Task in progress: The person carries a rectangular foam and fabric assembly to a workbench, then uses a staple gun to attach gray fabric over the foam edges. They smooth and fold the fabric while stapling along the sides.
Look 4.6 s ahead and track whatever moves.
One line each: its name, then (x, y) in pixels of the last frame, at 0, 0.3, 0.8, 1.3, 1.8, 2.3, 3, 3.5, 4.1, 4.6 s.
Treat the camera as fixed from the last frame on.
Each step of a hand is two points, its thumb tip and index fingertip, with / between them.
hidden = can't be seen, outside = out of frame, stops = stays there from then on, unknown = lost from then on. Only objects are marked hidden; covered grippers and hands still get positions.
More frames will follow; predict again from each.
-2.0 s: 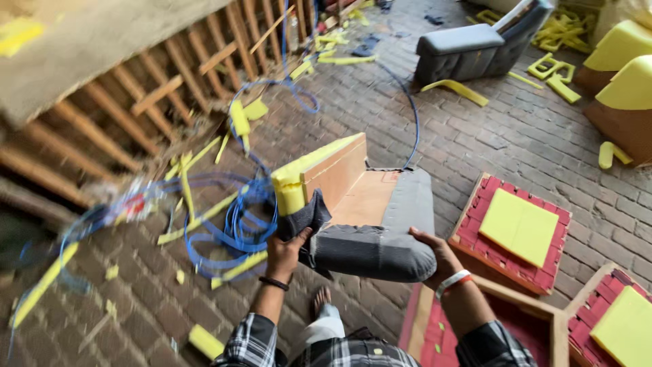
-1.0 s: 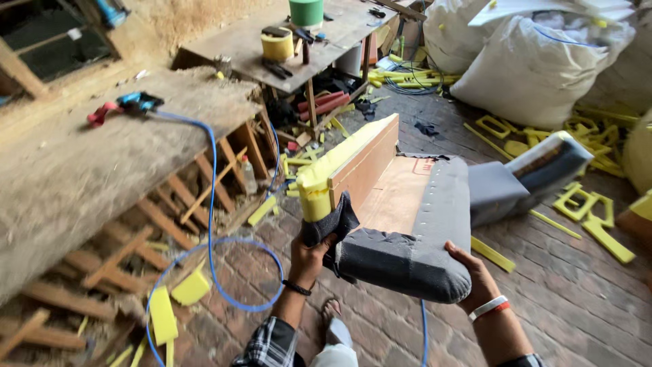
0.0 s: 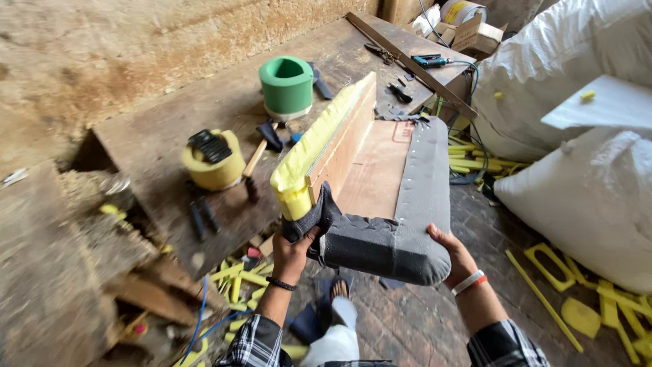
gray fabric and foam armrest assembly: (372, 189) (378, 115) (348, 90) (365, 84) (394, 74) (394, 74) (416, 111) (424, 116) (416, 115) (407, 116)
foam-edged plywood panel: (338, 143) (354, 58) (343, 43) (366, 34) (412, 18) (412, 18) (426, 48) (435, 47) (430, 43) (422, 39)
long flat metal blade: hidden hidden hidden (300, 167) (327, 152) (380, 81) (418, 57) (407, 53) (415, 82) (411, 87)
left hand: (317, 228)/(310, 216) (338, 153)/(332, 149) (333, 150)/(323, 146) (317, 187)/(307, 189) (344, 180)/(342, 183) (410, 135)/(404, 133) (404, 95)/(380, 85) (409, 99)/(391, 90) (406, 100)/(389, 90) (398, 95)/(383, 88)
right hand: (433, 228)/(416, 226) (425, 144)/(413, 149) (382, 126)/(387, 123) (390, 137)/(392, 127) (410, 131)/(408, 130) (402, 126)/(396, 130) (425, 83)/(421, 87) (414, 81)/(411, 85) (418, 96)/(415, 102) (417, 107)/(415, 114)

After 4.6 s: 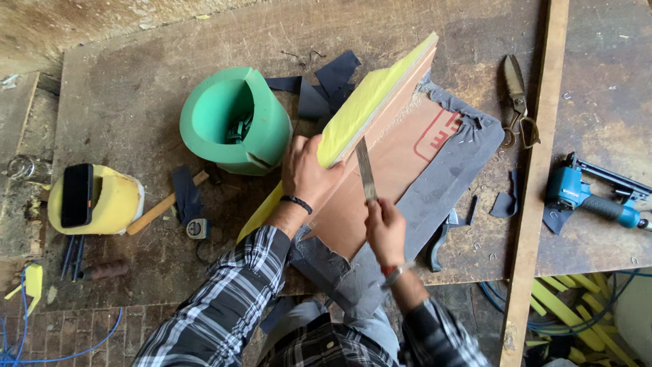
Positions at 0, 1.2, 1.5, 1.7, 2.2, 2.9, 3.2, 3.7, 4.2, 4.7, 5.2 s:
gray fabric and foam armrest assembly: (382, 178) (375, 158) (368, 151) (360, 156) stops
foam-edged plywood panel: (372, 114) (320, 121) (317, 113) (312, 110) (279, 105) (67, 289) (74, 347) (110, 360) outside stops
long flat metal blade: (365, 165) (291, 186) (272, 191) (236, 220) (274, 226) (167, 245) (186, 210) (185, 226) stops
metal glue spray gun: (25, 173) (25, 173) (25, 173) (25, 173) (25, 173) (25, 173) (25, 173) (25, 173) (25, 173) outside outside
blue spray gun air hose: (215, 250) (215, 250) (215, 250) (215, 250) (215, 250) (215, 250) (215, 250) (215, 250) (215, 250) (215, 250) (213, 267)
left hand: (339, 162)/(320, 137) (272, 206)/(253, 172) (263, 188)/(247, 159) (255, 188)/(239, 158) (165, 198)/(178, 179) outside outside outside outside (32, 345)/(50, 336) (19, 293)/(23, 266)
right hand: (370, 196)/(364, 199) (298, 203)/(294, 205) (283, 216)/(280, 221) (255, 257)/(255, 260) (293, 288)/(287, 287) (204, 263)/(209, 264) (212, 227)/(216, 228) (104, 236)/(108, 219) (74, 150)/(39, 113) (9, 152)/(9, 123) outside

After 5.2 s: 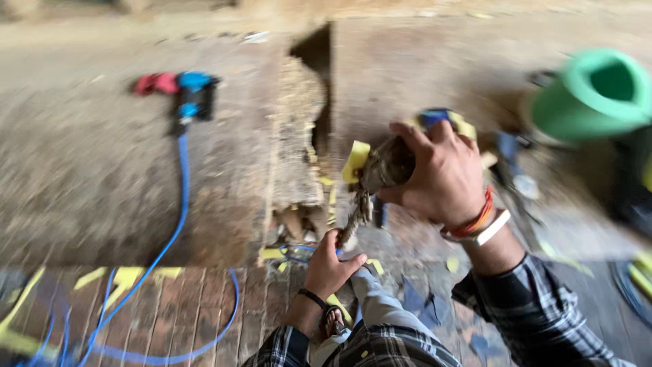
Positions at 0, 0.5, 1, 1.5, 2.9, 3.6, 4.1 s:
metal glue spray gun: (379, 173) outside outside outside outside outside outside
blue spray gun air hose: (354, 273) (429, 302) outside (559, 344) (537, 350) outside outside
left hand: (364, 257)/(342, 231) outside outside/(605, 355) (485, 323)/(462, 323) (454, 337)/(436, 331) outside outside
right hand: (385, 193)/(397, 127) outside outside outside outside (642, 316)/outside outside

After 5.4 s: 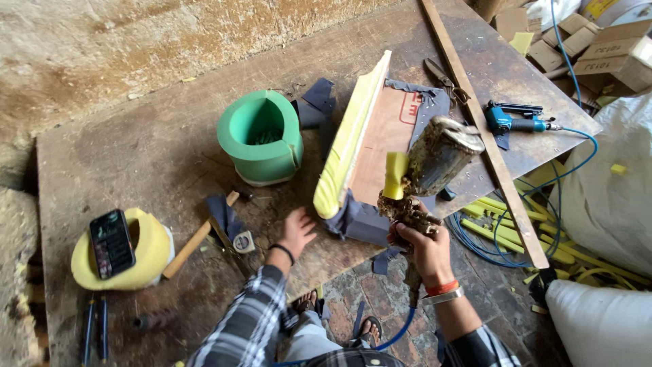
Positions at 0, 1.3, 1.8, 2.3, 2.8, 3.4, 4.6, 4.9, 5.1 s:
gray fabric and foam armrest assembly: (382, 148) (404, 157) (406, 167) (407, 170) (412, 169) (407, 163) (387, 155) (379, 155) (369, 161)
metal glue spray gun: (426, 178) (410, 151) (384, 108) (379, 118) (379, 161) (411, 224) (524, 198) (511, 190) (523, 141)
blue spray gun air hose: (397, 334) (327, 320) (315, 266) (312, 269) (306, 303) (293, 330) (400, 334) (418, 322) (420, 276)
left hand: (298, 208)/(305, 208) (358, 175)/(366, 178) (355, 142)/(359, 148) (340, 150)/(348, 162) (358, 187)/(364, 198) (347, 257)/(350, 261) (427, 263)/(433, 236) (428, 239)/(432, 215) (431, 207)/(434, 186)
right hand: (401, 227)/(407, 204) (376, 201)/(385, 187) (352, 157)/(364, 146) (353, 162)/(364, 152) (348, 202)/(362, 189) (363, 267)/(383, 244) (481, 238)/(482, 229) (479, 228)/(479, 217) (487, 177)/(486, 170)

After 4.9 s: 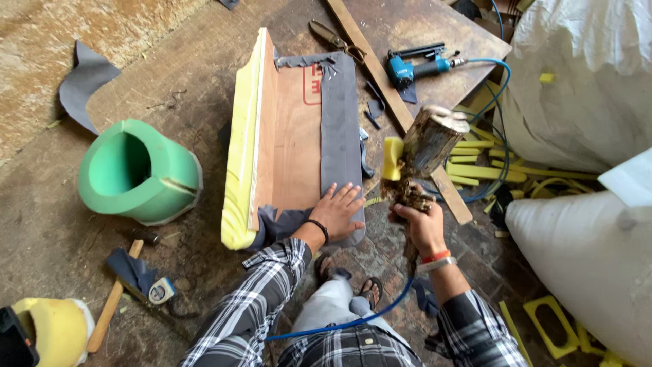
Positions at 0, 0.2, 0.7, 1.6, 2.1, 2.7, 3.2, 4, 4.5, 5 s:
gray fabric and foam armrest assembly: (295, 148) (290, 157) (285, 175) (283, 183) (277, 163) (311, 173) stops
metal glue spray gun: (423, 158) (424, 96) (401, 19) outside (299, 54) (186, 241) outside outside outside outside
blue spray gun air hose: (357, 322) (351, 265) (378, 158) (360, 57) (369, 143) outside outside outside outside outside
left hand: (362, 225)/(362, 198) (359, 189)/(359, 165) (354, 100)/(345, 75) (277, 102)/(267, 97) (302, 202)/(295, 217) (286, 330)/(256, 312) outside outside outside outside
right hand: (400, 207)/(400, 194) (397, 150)/(397, 141) (387, 85)/(386, 81) (322, 58)/(316, 48) (322, 114)/(313, 110) (234, 275)/(226, 243) outside (70, 362)/(68, 340) (70, 363)/(65, 343) (60, 362)/(52, 335)

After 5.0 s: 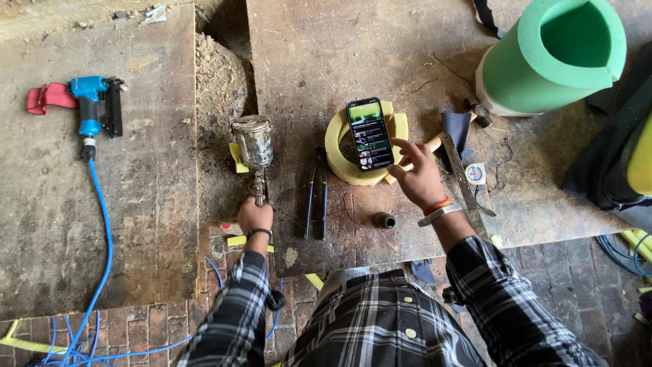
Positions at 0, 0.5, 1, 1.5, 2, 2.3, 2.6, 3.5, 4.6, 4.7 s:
gray fabric and foam armrest assembly: (616, 158) (616, 158) (616, 158) (616, 158) (616, 158) (616, 158) (616, 158) (616, 158) (621, 144) (635, 136)
blue spray gun air hose: (275, 324) (313, 270) (313, 270) (313, 270) (313, 270) (313, 270) (313, 270) (313, 270) hidden hidden
left hand: (262, 204)/(261, 203) (271, 208)/(253, 193) (320, 183)/(318, 168) (365, 161)/(348, 136) (360, 152)/(331, 125) (361, 147)/(339, 130) (469, 177)/(467, 166) outside (517, 192)/(528, 206) (510, 195)/(519, 206)
right hand: (389, 170)/(392, 143) (381, 175)/(383, 141) (392, 182)/(396, 164) (462, 227)/(465, 212) (515, 228)/(515, 208) (521, 235)/(523, 221) (534, 237)/(531, 224) outside outside outside

